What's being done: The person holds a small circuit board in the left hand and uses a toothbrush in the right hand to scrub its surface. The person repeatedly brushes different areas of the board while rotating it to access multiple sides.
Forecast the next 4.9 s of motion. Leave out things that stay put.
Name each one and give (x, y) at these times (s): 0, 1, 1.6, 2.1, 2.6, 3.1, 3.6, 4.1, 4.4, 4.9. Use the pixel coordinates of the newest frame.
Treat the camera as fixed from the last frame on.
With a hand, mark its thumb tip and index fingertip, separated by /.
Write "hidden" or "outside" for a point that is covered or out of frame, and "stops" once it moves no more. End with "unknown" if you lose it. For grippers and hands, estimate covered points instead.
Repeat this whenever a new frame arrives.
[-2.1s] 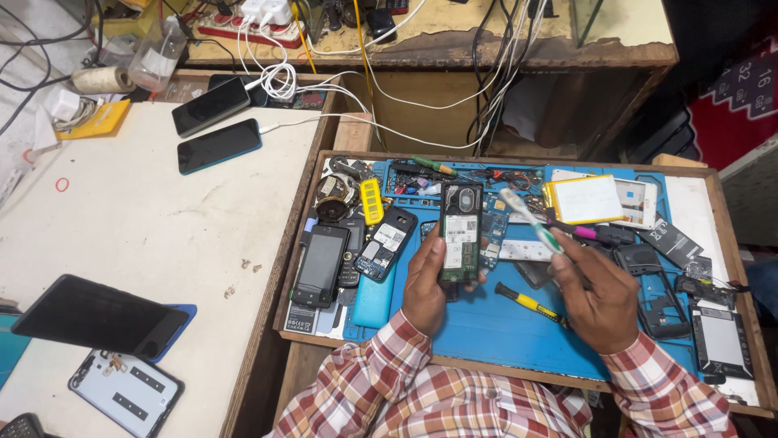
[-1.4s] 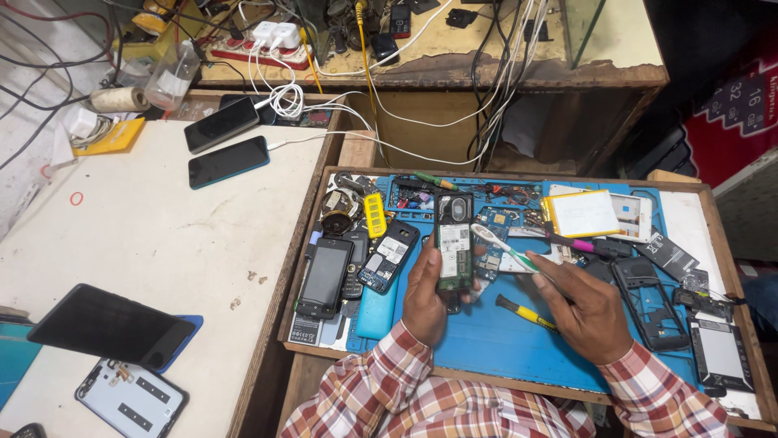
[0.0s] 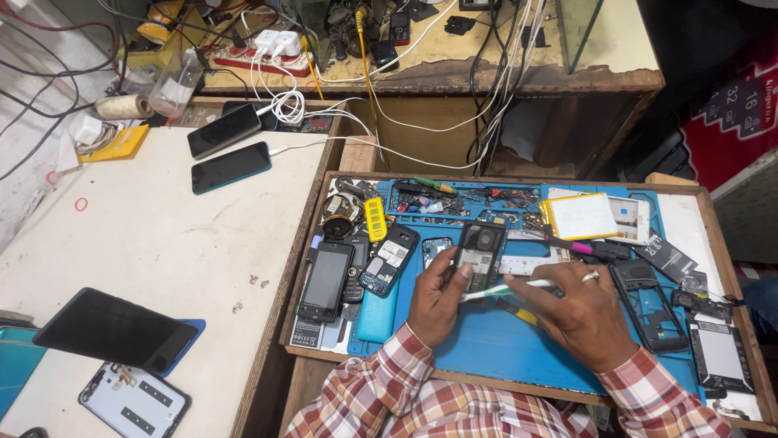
green phone circuit board with black speaker: (477, 259) (448, 247) (459, 251) (460, 253) (454, 254) (455, 251) (448, 247) (484, 273) stops
white and green toothbrush: (517, 287) (531, 278) (542, 267) (533, 273) (530, 284) (528, 281) (550, 275) (525, 275) (529, 274) (534, 271)
left hand: (468, 268)/(475, 246) (443, 253)/(450, 234) (452, 256)/(461, 239) (454, 258)/(464, 240) (447, 255)/(458, 240) (447, 254)/(457, 236) (444, 249)/(452, 238) (482, 284)/(481, 265) (487, 286)/(483, 264) (487, 287)/(487, 259)
right hand: (531, 309)/(511, 281) (550, 297)/(533, 269) (556, 284)/(548, 259) (548, 292)/(536, 265) (544, 300)/(528, 278) (543, 297)/(528, 273) (564, 285)/(536, 278) (503, 307)/(494, 284) (510, 306)/(499, 288) (514, 303)/(502, 286)

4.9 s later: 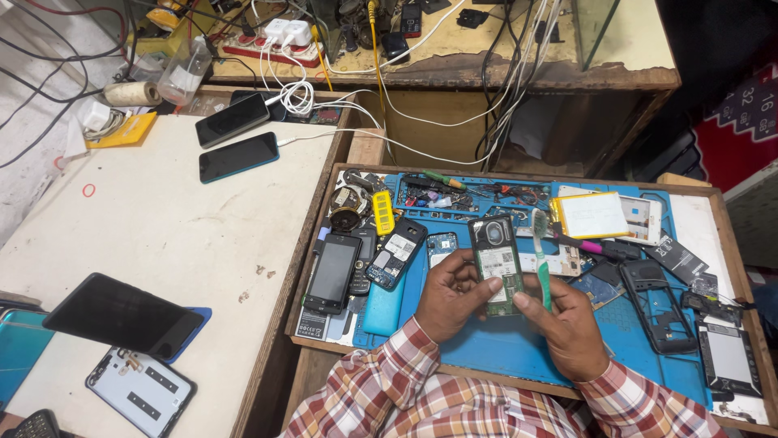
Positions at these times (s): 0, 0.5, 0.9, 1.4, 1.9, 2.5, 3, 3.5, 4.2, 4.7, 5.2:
green phone circuit board with black speaker: (497, 265) (498, 267) (498, 268) (497, 267) (498, 268) (499, 268) (448, 234) (455, 238) (455, 237) (459, 242) (466, 245)
white and green toothbrush: (542, 268) (541, 269) (542, 270) (540, 270) (540, 270) (541, 270) (531, 267) (529, 277) (548, 269) (536, 274) (531, 281)
left hand: (495, 283)/(496, 255) (495, 283)/(495, 256) (495, 284)/(495, 256) (495, 284)/(495, 256) (495, 284)/(495, 257) (496, 286)/(495, 260) (445, 244)/(439, 228) (451, 249)/(448, 229) (450, 250)/(450, 230) (454, 252)/(456, 232) (460, 255)/(464, 233)
right hand: (521, 299)/(509, 282) (521, 299)/(510, 283) (521, 299)/(509, 282) (520, 300)/(510, 284) (519, 299)/(509, 283) (520, 300)/(509, 282) (547, 284)/(539, 264) (540, 293)/(532, 269) (563, 281)/(558, 260) (550, 288)/(542, 265) (546, 295)/(541, 276)

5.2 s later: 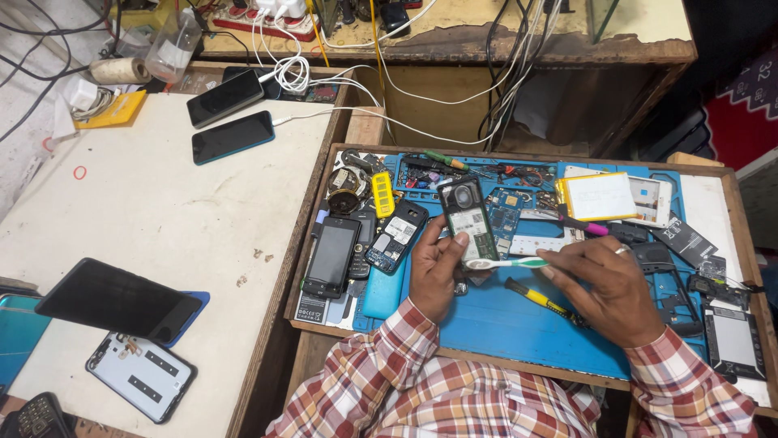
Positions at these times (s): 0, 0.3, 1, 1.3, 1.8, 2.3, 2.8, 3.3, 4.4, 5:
green phone circuit board with black speaker: (468, 225) (460, 224) (462, 224) (479, 233) (475, 232) (469, 228) (470, 229) (482, 238) (469, 237) (466, 240)
white and green toothbrush: (535, 262) (547, 255) (560, 249) (547, 254) (542, 259) (586, 236) (561, 246) (557, 242) (563, 246) (554, 250)
left hand: (462, 235)/(466, 213) (457, 230)/(459, 215) (459, 232)/(460, 213) (473, 242)/(477, 215) (469, 240)/(472, 215) (467, 238)/(467, 219) (474, 242)/(468, 218) (482, 253)/(478, 220) (471, 243)/(467, 214) (468, 239)/(463, 226)
right hand: (550, 277)/(545, 257) (556, 270)/(559, 249) (566, 262)/(568, 246) (557, 267)/(563, 247) (550, 275)/(553, 258) (590, 245)/(592, 227) (562, 257)/(566, 239) (563, 256)/(568, 237) (569, 254)/(568, 238) (560, 261)/(560, 244)

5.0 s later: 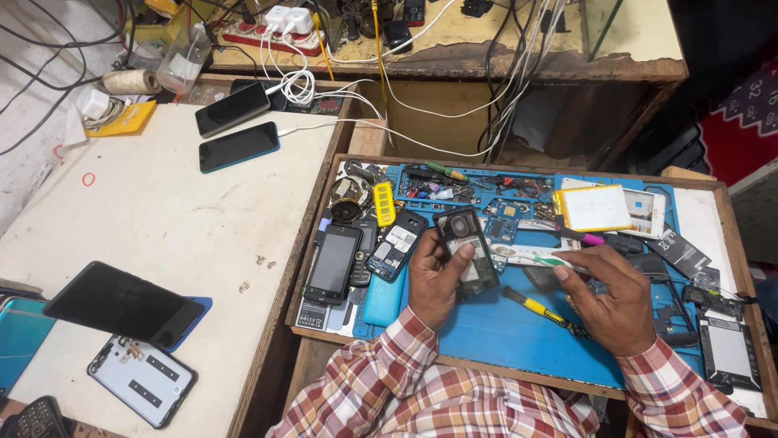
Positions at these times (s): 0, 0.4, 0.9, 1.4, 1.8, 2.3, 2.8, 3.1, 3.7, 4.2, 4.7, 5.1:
green phone circuit board with black speaker: (467, 249) (462, 240) (461, 241) (467, 244) (472, 249) (454, 245) (446, 242) (448, 246) (452, 246) (462, 248) (459, 249) (454, 246)
white and green toothbrush: (553, 260) (554, 257) (558, 257) (559, 251) (561, 252) (550, 258) (545, 269) (528, 278) (530, 276) (528, 279) (540, 271) (561, 257)
left hand: (468, 248)/(464, 236) (461, 244)/(453, 228) (461, 244)/(461, 231) (468, 249)/(466, 235) (473, 253)/(473, 247) (451, 241)/(459, 242) (446, 236)/(456, 241) (450, 240)/(458, 239) (452, 240)/(459, 241) (465, 246)/(473, 244) (462, 244)/(470, 246) (453, 240)/(462, 238)
right hand: (559, 271)/(559, 254) (560, 267)/(565, 251) (568, 268)/(575, 254) (569, 259)/(577, 245) (570, 260)/(580, 248) (557, 269)/(563, 254) (552, 283)/(557, 270) (534, 293)/(540, 281) (535, 291)/(540, 280) (535, 297)/(537, 278) (545, 286)/(552, 273) (568, 266)/(573, 247)

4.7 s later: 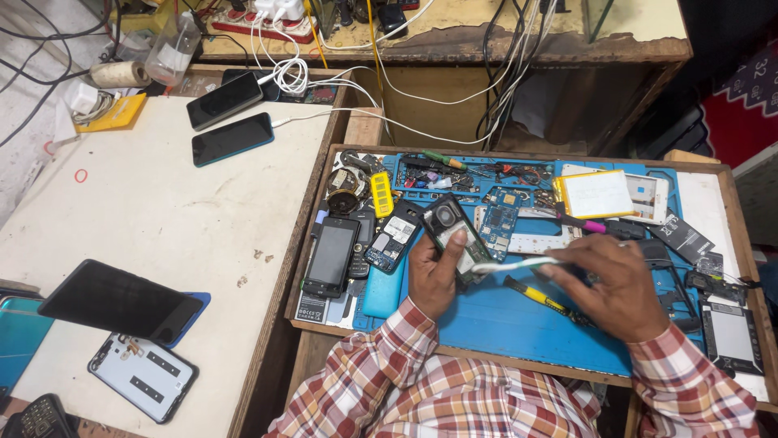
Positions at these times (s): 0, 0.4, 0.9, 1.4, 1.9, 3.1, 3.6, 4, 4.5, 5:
green phone circuit board with black speaker: (457, 240) (452, 237) (454, 236) (471, 239) (470, 232) (480, 245) (478, 243) (484, 249) (487, 250) (459, 226)
white and green toothbrush: (540, 260) (561, 245) (556, 246) (541, 247) (543, 247) (569, 230) (566, 232) (548, 245) (569, 233) (540, 257)
left hand: (460, 235)/(468, 237) (451, 231)/(460, 229) (453, 229)/(461, 228) (484, 255)/(481, 233) (470, 244)/(453, 199) (479, 249)/(473, 212) (477, 245)/(471, 213) (484, 255)/(476, 219) (487, 259)/(481, 224) (457, 236)/(445, 209)
right hand: (545, 276)/(551, 262) (568, 255)/(572, 235) (561, 258)/(565, 238) (553, 260)/(549, 237) (554, 261)/(551, 241) (584, 243)/(584, 225) (579, 243)/(582, 226) (563, 256)/(563, 237) (580, 246)/(582, 226) (553, 268)/(549, 249)

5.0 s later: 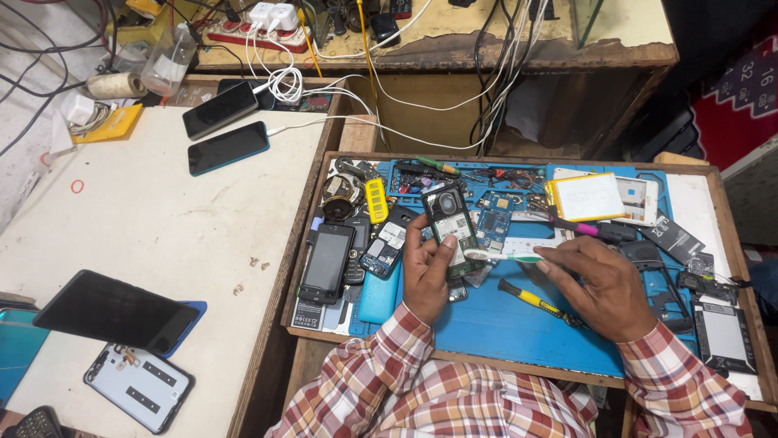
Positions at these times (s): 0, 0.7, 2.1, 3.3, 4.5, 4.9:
green phone circuit board with black speaker: (452, 229) (455, 232) (471, 237) (496, 252) (480, 239) (496, 243)
white and green toothbrush: (532, 258) (532, 256) (585, 219) (521, 262) (523, 250) (521, 251)
left hand: (450, 239)/(439, 212) (449, 237)/(444, 212) (465, 245)/(459, 214) (499, 281)/(488, 234) (476, 255)/(465, 212) (495, 275)/(475, 222)
right hand: (546, 269)/(541, 250) (547, 269)/(542, 251) (549, 256)/(545, 246) (506, 279)/(515, 256) (510, 273)/(513, 247) (507, 276)/(515, 256)

